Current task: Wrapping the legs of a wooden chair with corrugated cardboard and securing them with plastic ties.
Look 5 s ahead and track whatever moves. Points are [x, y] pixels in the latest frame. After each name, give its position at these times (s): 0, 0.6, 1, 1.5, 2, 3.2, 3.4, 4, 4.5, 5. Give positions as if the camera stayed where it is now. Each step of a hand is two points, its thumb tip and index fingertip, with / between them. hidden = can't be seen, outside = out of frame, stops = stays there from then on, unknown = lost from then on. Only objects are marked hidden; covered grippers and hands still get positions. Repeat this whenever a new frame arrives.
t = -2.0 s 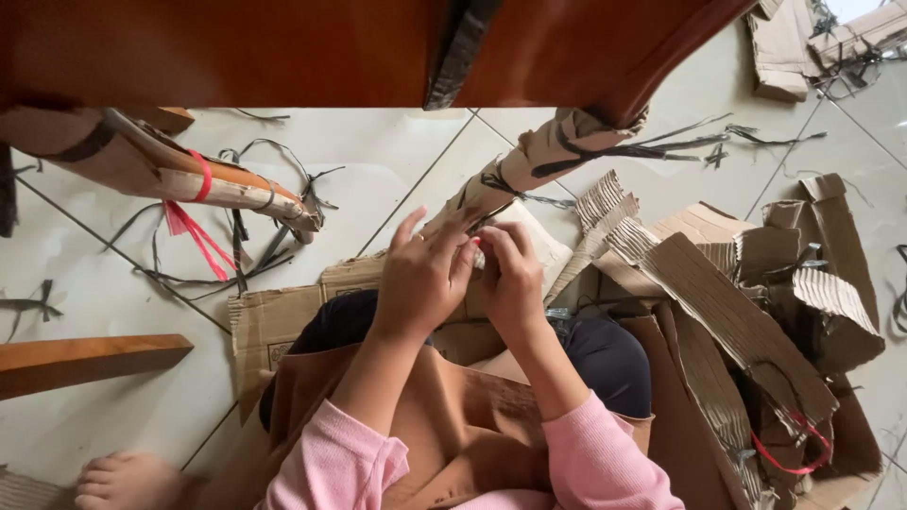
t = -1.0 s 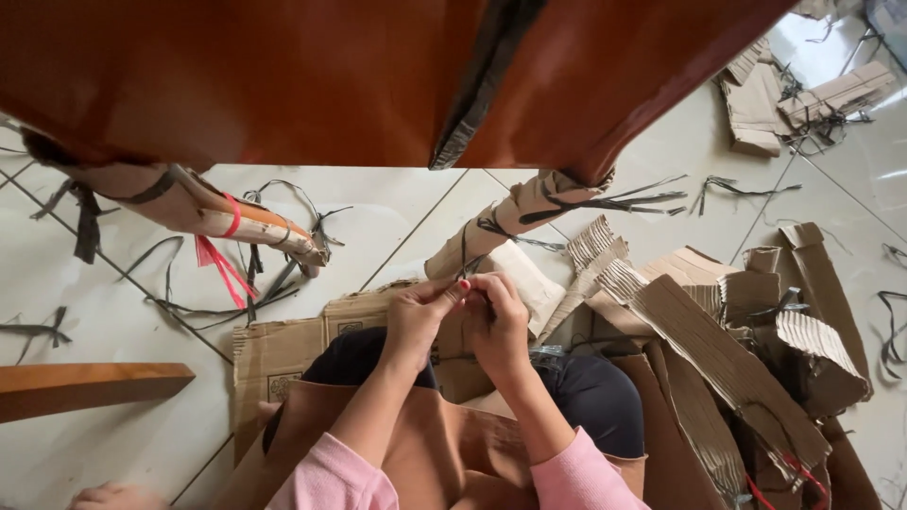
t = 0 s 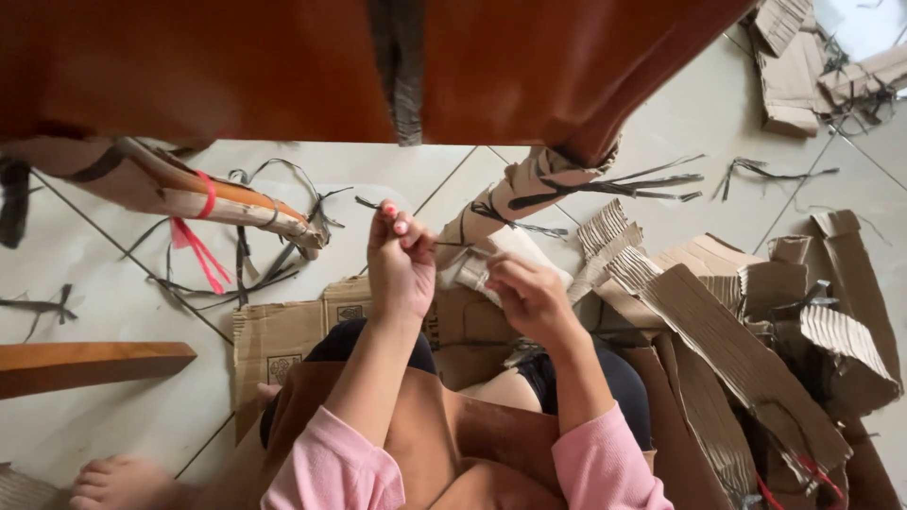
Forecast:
black and grey plastic tie: [465, 246] [474, 227] [509, 200] [506, 205] [507, 212] [521, 204] [520, 210] [512, 216] [513, 209] [510, 208]
left hand: [396, 212]/[393, 210] [412, 215]/[401, 211] [441, 197]/[447, 196] [499, 219]/[493, 223] [512, 220]/[500, 217] [508, 219]/[500, 211] [506, 218]/[497, 211] [508, 217]/[500, 212] [508, 218]/[502, 217] [499, 220]/[489, 213]
right hand: [486, 277]/[489, 289] [512, 217]/[513, 232] [529, 193]/[525, 204] [524, 250]/[521, 247] [491, 272]/[483, 271] [515, 218]/[518, 209] [524, 221]/[518, 222] [505, 237]/[513, 230] [508, 224]/[508, 210] [504, 221]/[515, 199]

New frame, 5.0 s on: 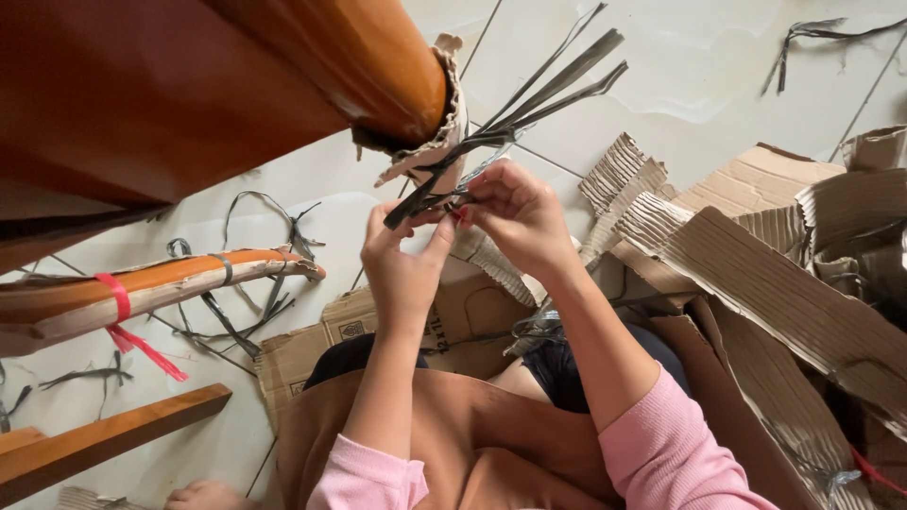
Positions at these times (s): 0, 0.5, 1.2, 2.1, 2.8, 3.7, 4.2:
short dark plastic tie: hidden hidden hidden hidden [518, 252] [509, 197] [481, 166]
left hand: [451, 215]/[436, 211] [437, 224]/[443, 217] [414, 219]/[416, 227] [503, 313]/[503, 301] [493, 270]/[498, 271] [429, 266]/[429, 254] [412, 208]/[393, 181]
right hand: [460, 213]/[468, 183] [460, 226]/[463, 191] [479, 184]/[484, 181] [556, 234]/[560, 217] [501, 270]/[496, 256] [477, 212]/[484, 220] [467, 166]/[468, 159]

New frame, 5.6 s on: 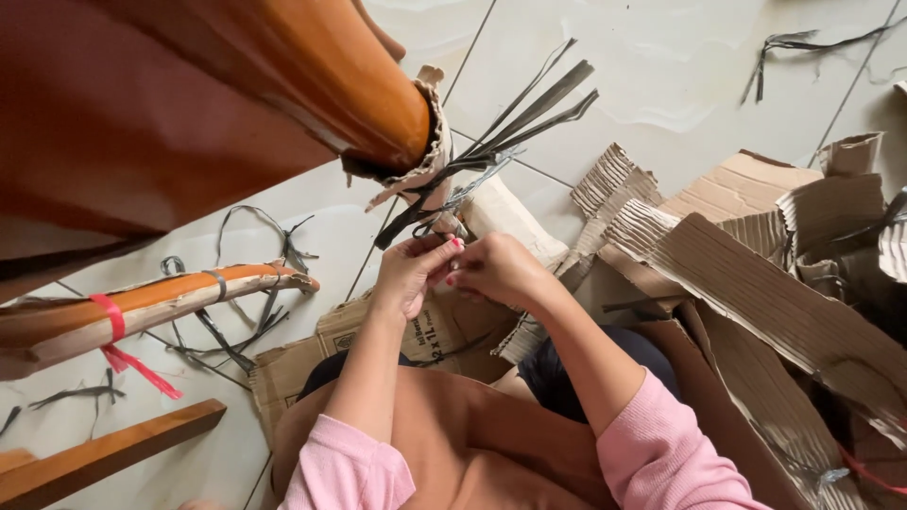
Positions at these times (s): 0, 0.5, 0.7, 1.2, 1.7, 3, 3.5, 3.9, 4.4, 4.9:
short dark plastic tie: [453, 248] [446, 259] [446, 247] [448, 244] [451, 243] [445, 240] [436, 238] [458, 226] [467, 231] [454, 240]
left hand: [458, 240]/[449, 239] [456, 257]/[445, 240] [451, 246]/[444, 240] [452, 254]/[446, 252] [442, 249]/[449, 237] [408, 242]/[402, 253] [403, 233]/[404, 259] [452, 236]/[452, 231] [465, 237]/[454, 236] [461, 236]/[452, 231]
right hand: [451, 283]/[457, 284] [450, 251]/[454, 238] [451, 247]/[454, 237] [453, 240]/[457, 233] [459, 246]/[466, 233] [476, 251]/[478, 256] [468, 220]/[468, 225] [479, 230]/[477, 237] [484, 241]/[483, 249] [492, 197]/[478, 219]

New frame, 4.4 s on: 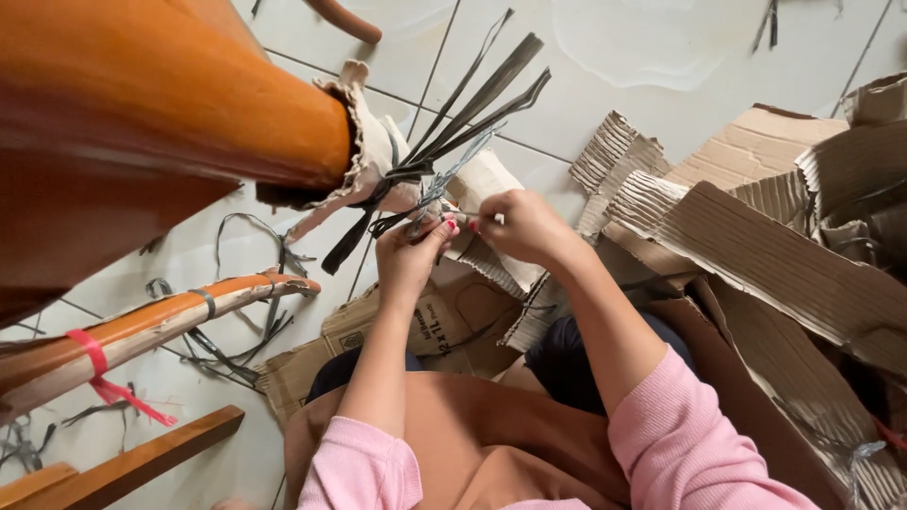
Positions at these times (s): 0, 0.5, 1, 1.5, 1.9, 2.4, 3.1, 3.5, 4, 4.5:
short dark plastic tie: [462, 217] [450, 227] [448, 241] [449, 230] [443, 229] [444, 213] [443, 214] [440, 211] stops
left hand: [460, 223]/[449, 222] [456, 223]/[447, 217] [456, 226]/[445, 219] [447, 220]/[444, 224] [447, 221]/[440, 228] [442, 220]/[438, 227] [437, 230]/[438, 223] [426, 230]/[422, 230] [427, 239]/[422, 240] [399, 260]/[400, 242]
right hand: [481, 225]/[480, 233] [483, 179]/[471, 203] [447, 230]/[449, 224] [448, 221]/[446, 210] [444, 213]/[447, 207] [448, 215]/[453, 194] [450, 218]/[449, 201] [460, 199]/[462, 194] [447, 184]/[453, 185] [472, 188]/[466, 156]

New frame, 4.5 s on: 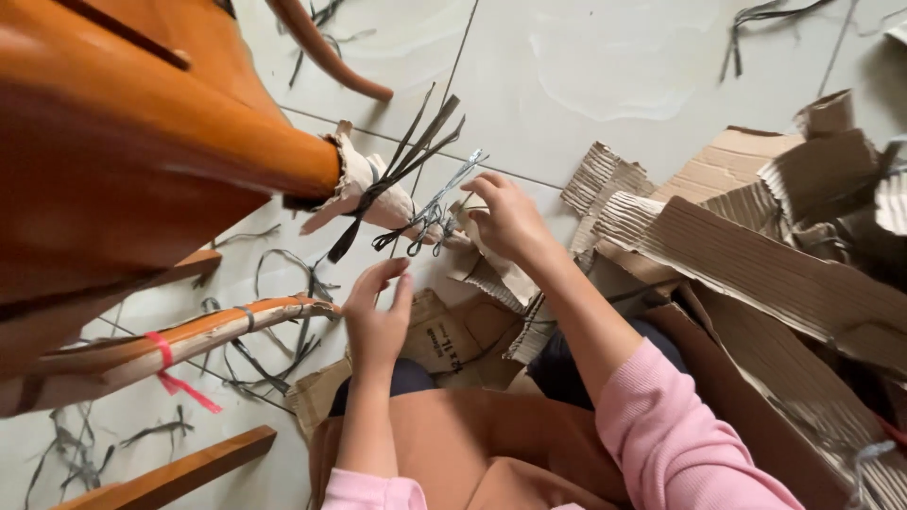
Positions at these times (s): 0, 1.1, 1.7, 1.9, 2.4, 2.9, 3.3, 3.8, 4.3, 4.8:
wooden chair: [120, 163] [122, 43] [75, 72] [88, 40] outside outside outside [166, 64] [183, 53] [140, 77]
left hand: [406, 277]/[405, 261] [242, 315]/[102, 288] [197, 366]/[7, 331] [166, 361]/outside [118, 341]/outside [113, 490]/outside [235, 479]/[99, 499] [317, 316]/[156, 312] [248, 314]/[108, 296] [193, 342]/[42, 337]
right hand: [471, 215]/[465, 188] [374, 144]/[358, 91] [267, 275]/[248, 232] [243, 307]/[245, 245] [190, 380]/[228, 333] [112, 414]/[140, 401] [121, 426]/[131, 394] [331, 94]/[349, 71] [347, 147]/[371, 115] [301, 217]/[329, 174]

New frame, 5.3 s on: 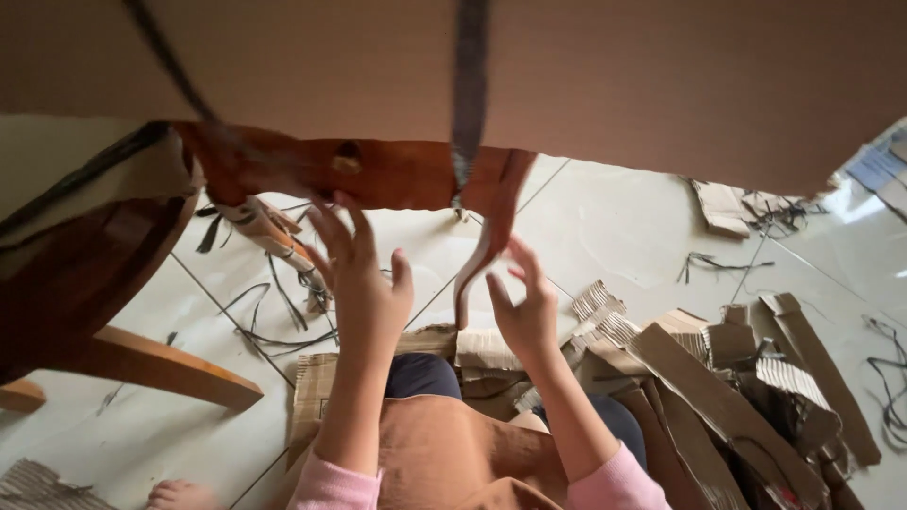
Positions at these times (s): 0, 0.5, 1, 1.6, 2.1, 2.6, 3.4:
wooden chair: [376, 120] [347, 278] stops
folded pale cardboard pad: [489, 350] [496, 347] [500, 346] [512, 355] stops
long corrugated cardboard strip: hidden [723, 477] [723, 477] [723, 477] [740, 487] [755, 473] outside
left hand: [397, 257]/[345, 195] [467, 368]/[470, 340] [489, 383]/[505, 369] [603, 421]/[628, 416] [657, 425]/[679, 425] [677, 427]/[680, 435] [652, 501]/outside
right hand: [489, 277]/[510, 238] [511, 359]/[513, 345] [523, 370]/[528, 355] [640, 452]/[638, 441] [647, 443]/[653, 449] [655, 461]/[676, 455] outside

